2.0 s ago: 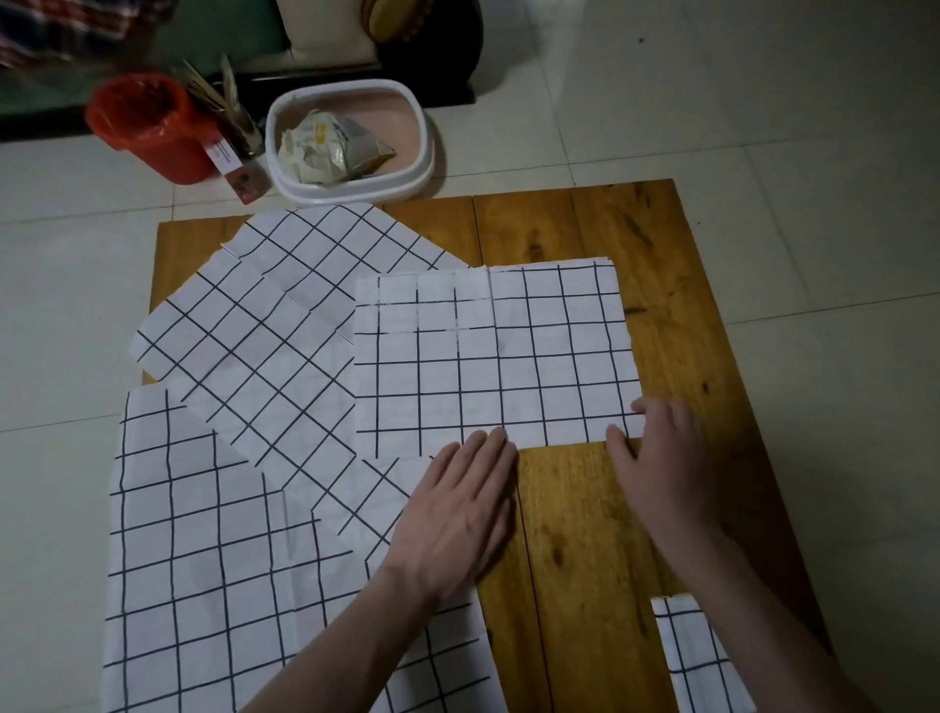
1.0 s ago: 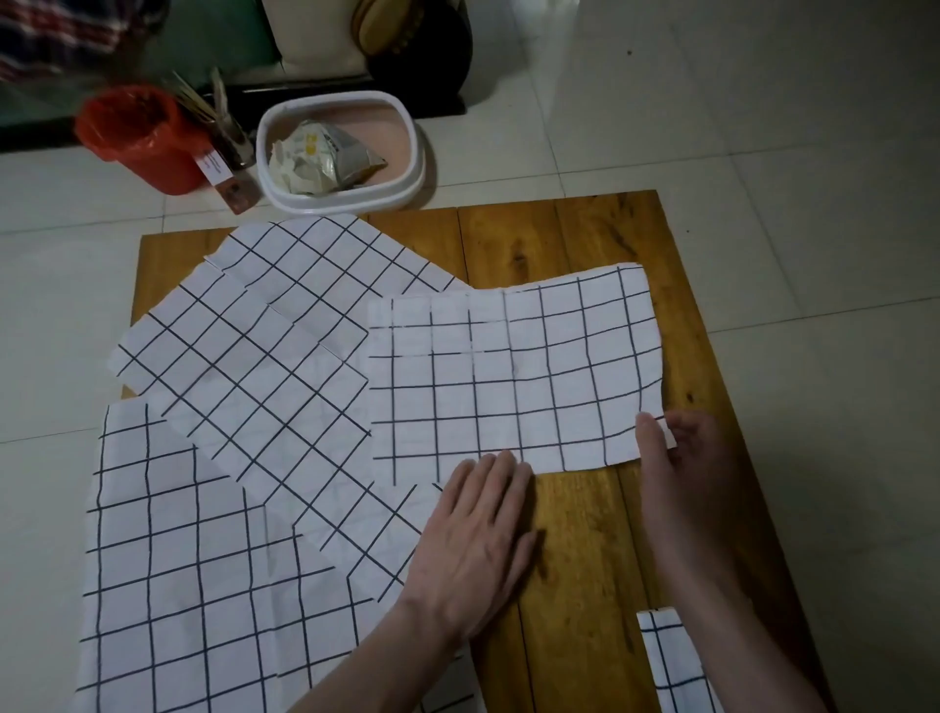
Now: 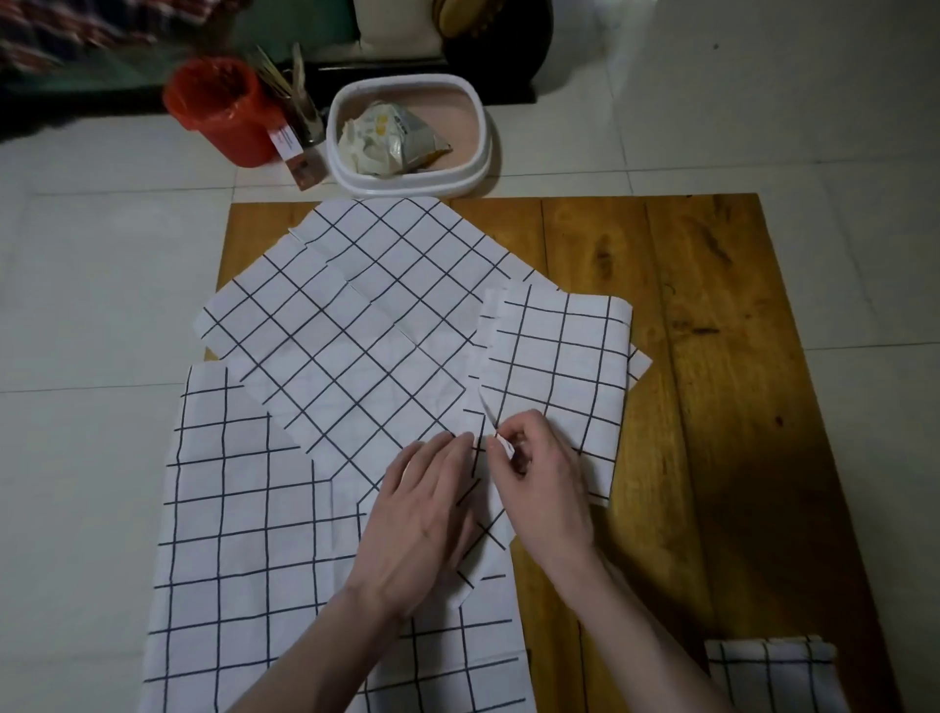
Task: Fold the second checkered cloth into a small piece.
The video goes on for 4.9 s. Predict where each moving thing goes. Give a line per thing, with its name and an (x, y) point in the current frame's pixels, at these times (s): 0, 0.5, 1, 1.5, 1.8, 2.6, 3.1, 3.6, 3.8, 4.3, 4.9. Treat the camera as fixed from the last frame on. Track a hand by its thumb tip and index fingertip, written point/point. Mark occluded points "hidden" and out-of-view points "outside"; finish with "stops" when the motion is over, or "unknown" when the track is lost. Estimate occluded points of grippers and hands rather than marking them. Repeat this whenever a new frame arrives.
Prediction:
left hand: (469, 498)/(462, 438) (467, 496)/(474, 437) (458, 507)/(454, 454) (510, 517)/(513, 474) (476, 490)/(478, 444) (518, 517)/(511, 457) (516, 510)/(512, 455) (514, 514)/(514, 456) (517, 511)/(514, 455) (544, 512)/(542, 459) (554, 515)/(545, 457)
right hand: (491, 437)/(501, 441) (496, 447)/(482, 447) (575, 452)/(564, 418) (560, 447)/(562, 422) (562, 478)/(562, 439) (524, 519)/(534, 452) (568, 513)/(572, 449) (623, 500)/(640, 442) (629, 496)/(638, 440) (624, 444)/(656, 414) (624, 437)/(658, 417)

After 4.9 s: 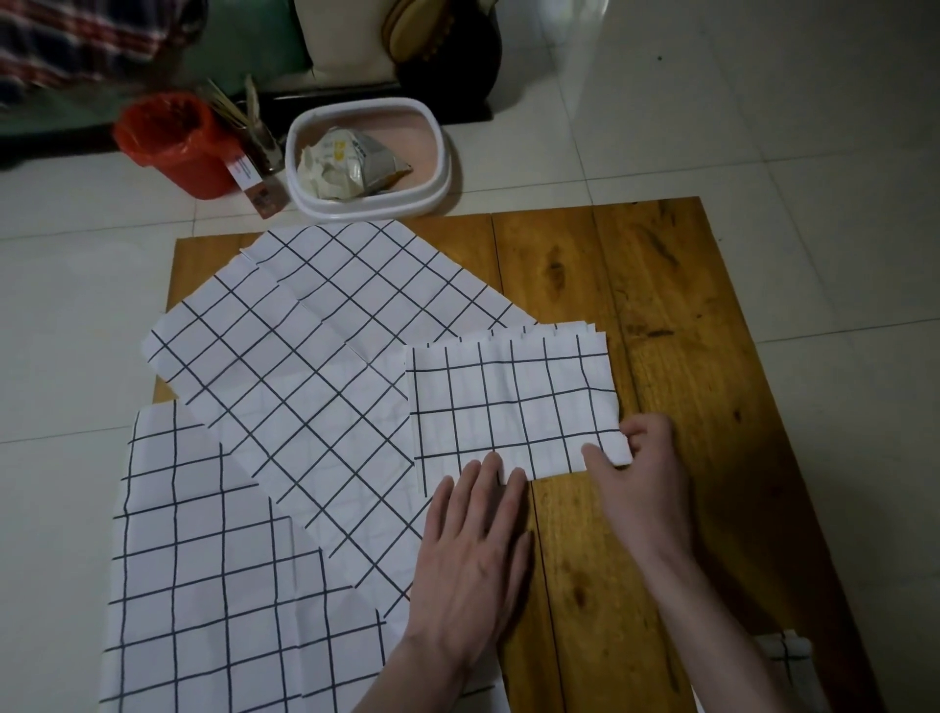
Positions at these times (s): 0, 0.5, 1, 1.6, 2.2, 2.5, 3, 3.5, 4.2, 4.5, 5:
white checkered cloth: (515, 407) (540, 414) (509, 418) (482, 410) (478, 419) (489, 418) (514, 425) stops
left hand: (523, 532)/(511, 472) (550, 543)/(540, 486) (481, 521)/(467, 469) (441, 504)/(424, 457) (441, 538)/(439, 475) (444, 524)/(435, 464) (458, 526)/(455, 479) (468, 539)/(464, 476) (470, 535)/(465, 475) (475, 522)/(466, 478) (471, 462)/(452, 415)
right hand: (587, 446)/(618, 423) (609, 457)/(614, 437) (556, 449)/(560, 398) (461, 470)/(459, 418) (493, 470)/(471, 426) (530, 469)/(504, 430) (501, 487)/(510, 443) (475, 533)/(487, 470) (548, 530)/(569, 462) (561, 520)/(578, 458) (565, 458)/(572, 446)

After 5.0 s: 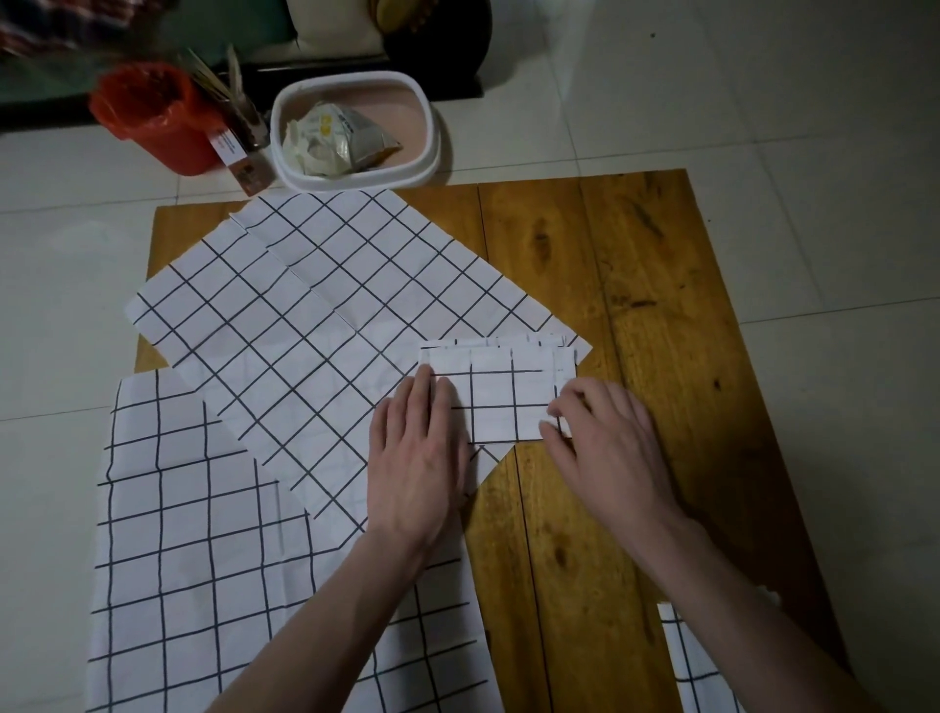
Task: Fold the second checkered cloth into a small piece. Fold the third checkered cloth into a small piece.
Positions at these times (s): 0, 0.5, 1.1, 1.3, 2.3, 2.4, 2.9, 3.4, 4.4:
white checkered cloth: (498, 391) (497, 393) (500, 431) (513, 452) (579, 649) (588, 668) outside stops
left hand: (456, 429)/(437, 384) (441, 432)/(431, 374) (443, 437)/(417, 427) (449, 443)/(461, 453) (512, 636)/(523, 641) (519, 653)/(530, 659) outside outside unknown
right hand: (549, 423)/(555, 413) (497, 385)/(501, 328) (517, 417)/(508, 399) (534, 439)/(525, 413) (648, 648)/(644, 627) (656, 665)/(654, 641) (670, 710)/(667, 703) (658, 706)/outside unknown

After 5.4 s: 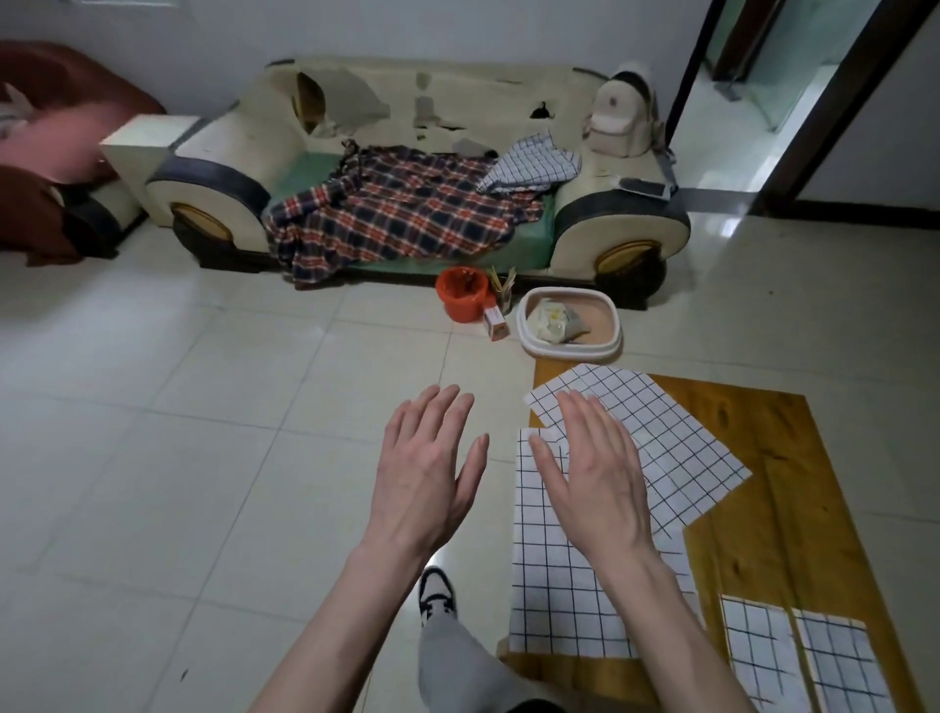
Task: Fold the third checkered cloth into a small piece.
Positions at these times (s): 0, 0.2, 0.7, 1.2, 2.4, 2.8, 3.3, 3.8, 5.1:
white checkered cloth: (654, 445) (654, 445) (654, 445) (654, 445) (654, 445) (654, 445) (654, 445) (654, 445) (632, 412)
left hand: (477, 435)/(462, 397) (479, 371)/(471, 340) (483, 264)/(481, 244) (526, 205)/(535, 196) (647, 248)/(669, 261) (667, 298)/(685, 312) (668, 368)/(678, 387) (652, 406)/(664, 423) (665, 399)/(663, 406)
right hand: (539, 436)/(565, 394) (530, 384)/(555, 355) (532, 282)/(558, 273) (561, 234)/(596, 238) (637, 288)/(661, 317) (643, 329)/(659, 358) (630, 386)/(644, 408) (618, 422)/(628, 447) (623, 430)/(620, 436)

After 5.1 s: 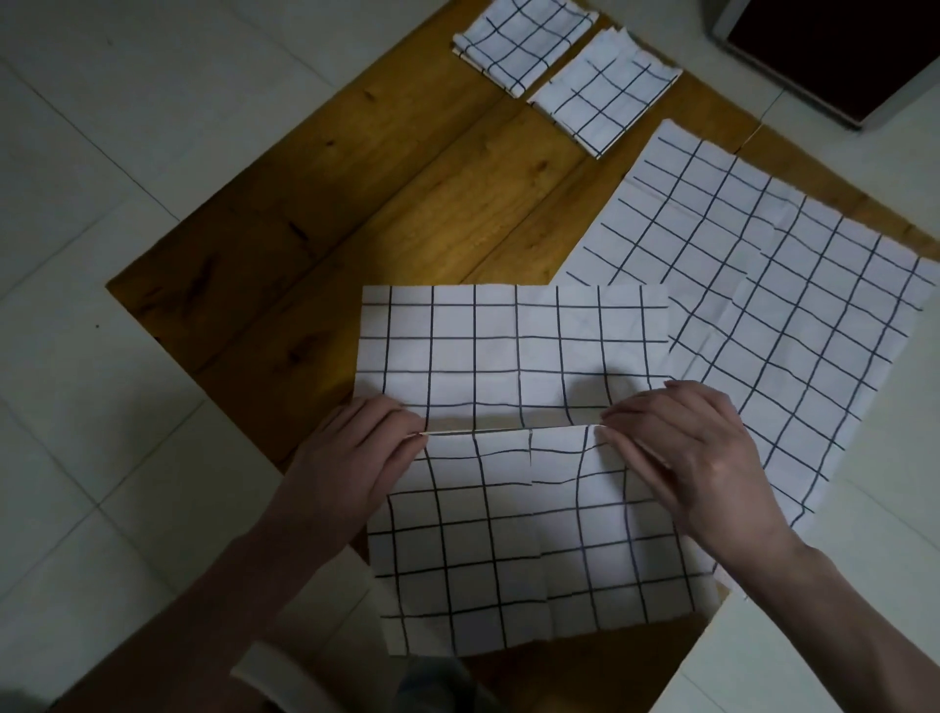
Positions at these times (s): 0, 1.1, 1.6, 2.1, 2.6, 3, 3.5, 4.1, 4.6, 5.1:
white checkered cloth: (521, 463) (576, 270) (548, 363) (550, 369) (550, 379) (555, 382) (553, 387) (541, 386) stops
left hand: (415, 442)/(422, 434) (377, 318)/(367, 304) (400, 453)/(396, 450) (384, 454)/(385, 453) (471, 536)/(476, 474) (510, 539)/(493, 469) (439, 534)/(427, 467) (429, 540)/(418, 474) (525, 543)/(513, 470) (548, 538)/(536, 467)
right hand: (610, 428)/(608, 425) (764, 332)/(763, 313) (655, 465)/(644, 450) (650, 479)/(638, 459) (585, 506)/(582, 464) (509, 544)/(532, 470) (563, 544)/(592, 476) (639, 522)/(681, 464) (664, 488)/(689, 451) (658, 462)/(700, 445)

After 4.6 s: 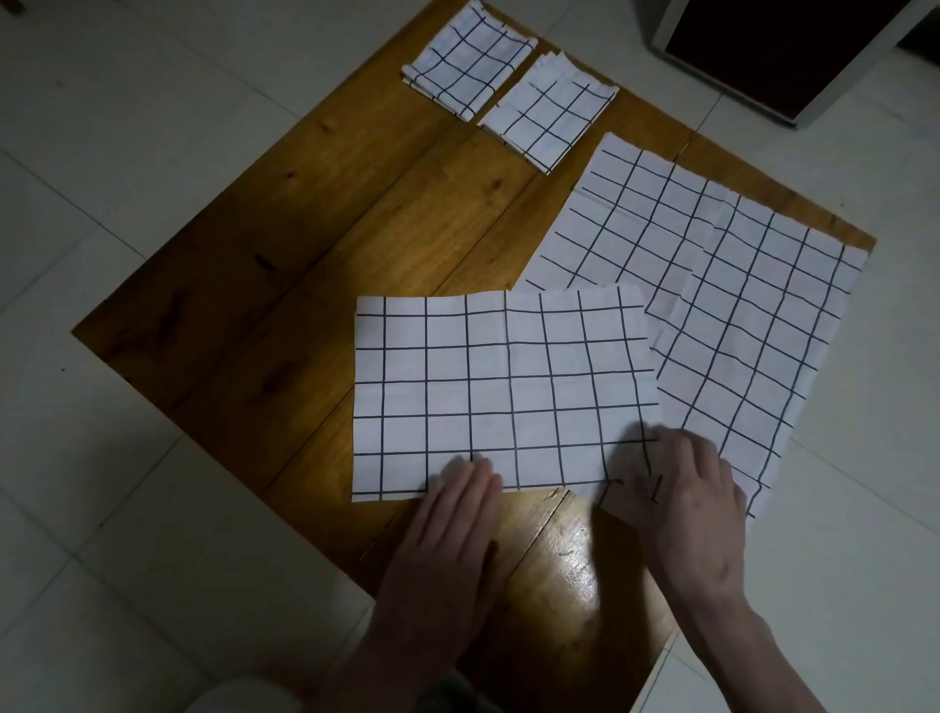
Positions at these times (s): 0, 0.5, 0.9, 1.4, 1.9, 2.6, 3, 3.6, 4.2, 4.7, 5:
white checkered cloth: (507, 391) (508, 390) (514, 394) (501, 390) (452, 371) (445, 393) (452, 397) (454, 374) (490, 376) (476, 372) (473, 370)
left hand: (507, 544)/(491, 475) (529, 537)/(513, 471) (545, 540)/(524, 476) (526, 523)/(512, 463) (405, 504)/(395, 458) (388, 507)/(387, 457) (421, 514)/(429, 464) (403, 442)/(374, 404) (461, 509)/(444, 455) (449, 496)/(440, 450) (431, 500)/(438, 446)
right hand: (634, 479)/(653, 441) (626, 454)/(663, 435) (638, 453)/(640, 462) (568, 460)/(563, 461) (432, 448)/(417, 427) (405, 484)/(395, 450) (512, 430)/(501, 397) (495, 469)/(498, 423) (485, 496)/(494, 440) (468, 496)/(463, 440) (456, 508)/(459, 443)

